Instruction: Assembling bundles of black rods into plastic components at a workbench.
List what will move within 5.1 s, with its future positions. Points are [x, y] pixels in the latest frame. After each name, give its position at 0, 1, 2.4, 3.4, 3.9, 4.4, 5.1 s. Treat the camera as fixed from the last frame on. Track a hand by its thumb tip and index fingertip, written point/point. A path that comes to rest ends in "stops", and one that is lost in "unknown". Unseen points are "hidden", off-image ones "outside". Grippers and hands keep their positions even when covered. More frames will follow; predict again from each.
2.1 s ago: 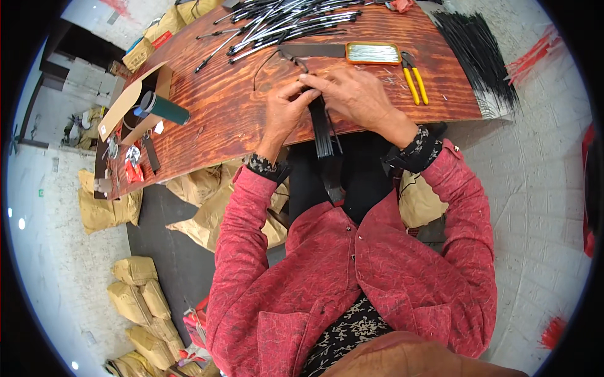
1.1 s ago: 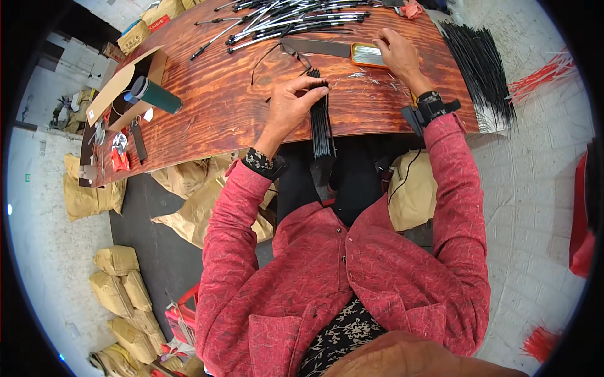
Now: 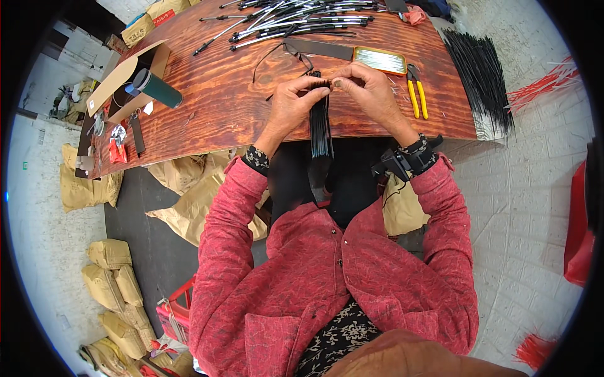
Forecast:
right hand: [338, 82]/[336, 79] [337, 90]/[341, 83] [328, 84]/[329, 79] [332, 81]/[332, 77] [331, 83]/[332, 79] [332, 87]/[333, 81] [320, 80]/[323, 73]

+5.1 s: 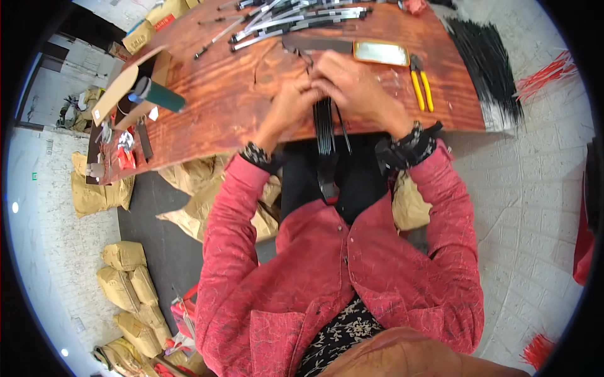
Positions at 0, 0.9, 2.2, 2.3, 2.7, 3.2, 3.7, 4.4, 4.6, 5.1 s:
black-framed eyeglasses: [296, 51] [296, 51] [296, 51] [296, 51] [293, 58] [333, 77] [346, 119] [328, 182] [326, 176] [321, 188]
left hand: [322, 102]/[326, 98] [335, 109]/[336, 101] [331, 112]/[336, 108] [332, 113]/[337, 109] [332, 115]/[337, 112] [332, 111]/[339, 108] [328, 118]/[331, 117] [327, 110]/[334, 108] stops
right hand: [319, 83]/[322, 76] [330, 90]/[329, 82] [333, 67]/[325, 63] [328, 67]/[321, 62] [313, 74]/[309, 69] [360, 57]/[358, 52] [421, 121]/[418, 114] [423, 203]/[421, 174] [419, 191]/[417, 165] [431, 219]/[435, 196]

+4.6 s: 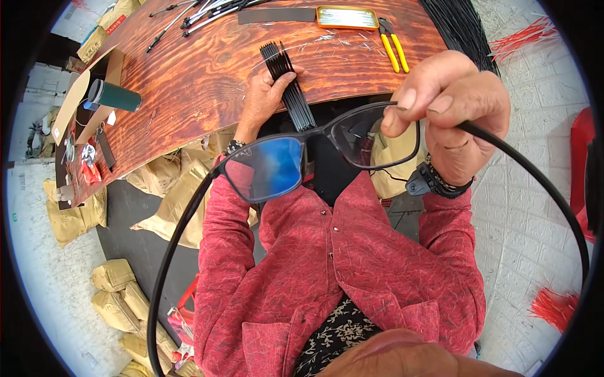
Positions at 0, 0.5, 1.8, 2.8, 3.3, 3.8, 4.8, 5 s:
black-framed eyeglasses: [315, 132] [290, 161] [255, 240] [354, 317] hidden hidden hidden hidden
thin silver wire: [280, 53] hidden [278, 52] [274, 56] [273, 53] [264, 54] [275, 60] [272, 55]
right hand: [442, 144]/[433, 111] [462, 181]/[463, 150] [445, 234]/[438, 217] [480, 142]/[471, 116] [471, 189]/[463, 162] [471, 217]/[466, 182] [511, 228]/[505, 204] [376, 74]/[366, 73]

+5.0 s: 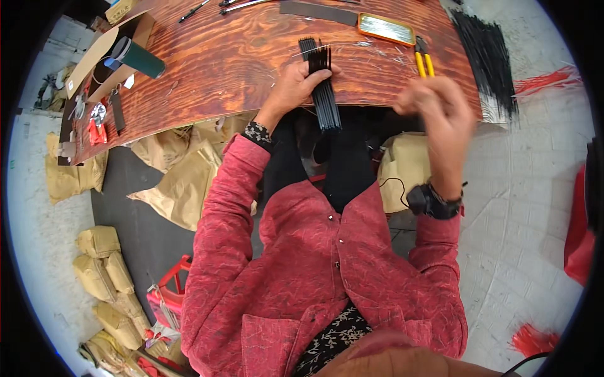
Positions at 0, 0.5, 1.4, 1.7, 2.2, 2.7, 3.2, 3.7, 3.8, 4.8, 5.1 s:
bundle of black rods: [322, 86] [329, 84] [327, 93] [327, 94] [329, 95] [330, 98] [331, 98] [323, 90] [325, 90] [327, 86] [327, 85]
thin silver wire: [315, 49] [329, 56] [323, 61] [323, 55] [317, 63] [315, 75] [319, 60] [296, 52] [298, 52] hidden hidden
left hand: [327, 73]/[334, 72] [335, 76]/[334, 76] [336, 88]/[335, 79] [336, 86]/[332, 76] [336, 92]/[335, 78] [336, 95]/[333, 85] [342, 86]/[344, 70] [332, 76]/[340, 77] [333, 75]/[341, 76] [343, 68]/[347, 71] [342, 68]/[347, 72]
right hand: [422, 88]/[411, 85] [329, 64]/[322, 53] [325, 71]/[321, 67] [325, 68]/[323, 65] [323, 74]/[321, 71] [324, 83]/[322, 78] [333, 82]/[333, 74] [339, 145]/[343, 135] [338, 144]/[341, 136] [331, 141]/[333, 135] [332, 138]/[334, 131]

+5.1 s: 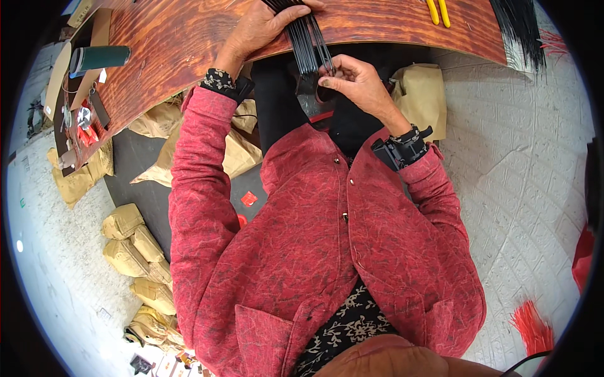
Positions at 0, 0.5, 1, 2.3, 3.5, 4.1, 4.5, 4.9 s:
thin silver wire: hidden hidden hidden [257, 5] outside outside outside hidden
single black rod: hidden hidden hidden [383, 11] outside [485, 13] stops
left hand: [314, 4]/[323, 7] [313, 4]/[325, 7] [314, 5]/[330, 5] [306, 10]/[317, 4] [308, 9]/[318, 9] [304, 2]/[310, 1] [309, 4]/[316, 2] outside/[321, 1]
right hand: [321, 83]/[323, 73] [320, 81]/[323, 73] [327, 80]/[323, 77] [432, 44]/[428, 37] [485, 33]/[496, 32] [446, 30]/[446, 16] [320, 84]/[320, 66] [325, 78]/[328, 74]

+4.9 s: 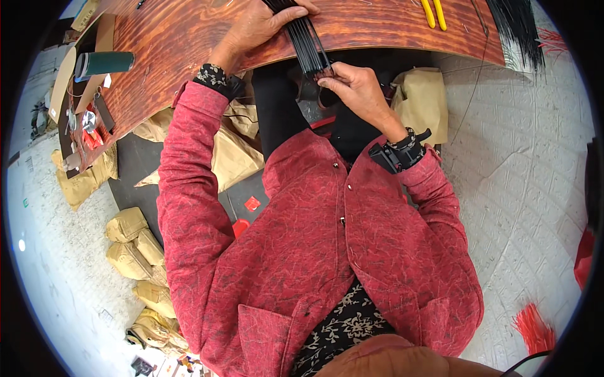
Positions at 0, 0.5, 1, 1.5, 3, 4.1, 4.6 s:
right hand: [325, 84]/[328, 80] [322, 80]/[330, 78] [314, 81]/[316, 74] [316, 82]/[318, 75] [322, 79]/[327, 70] [312, 85]/[314, 72] [313, 83]/[308, 79]

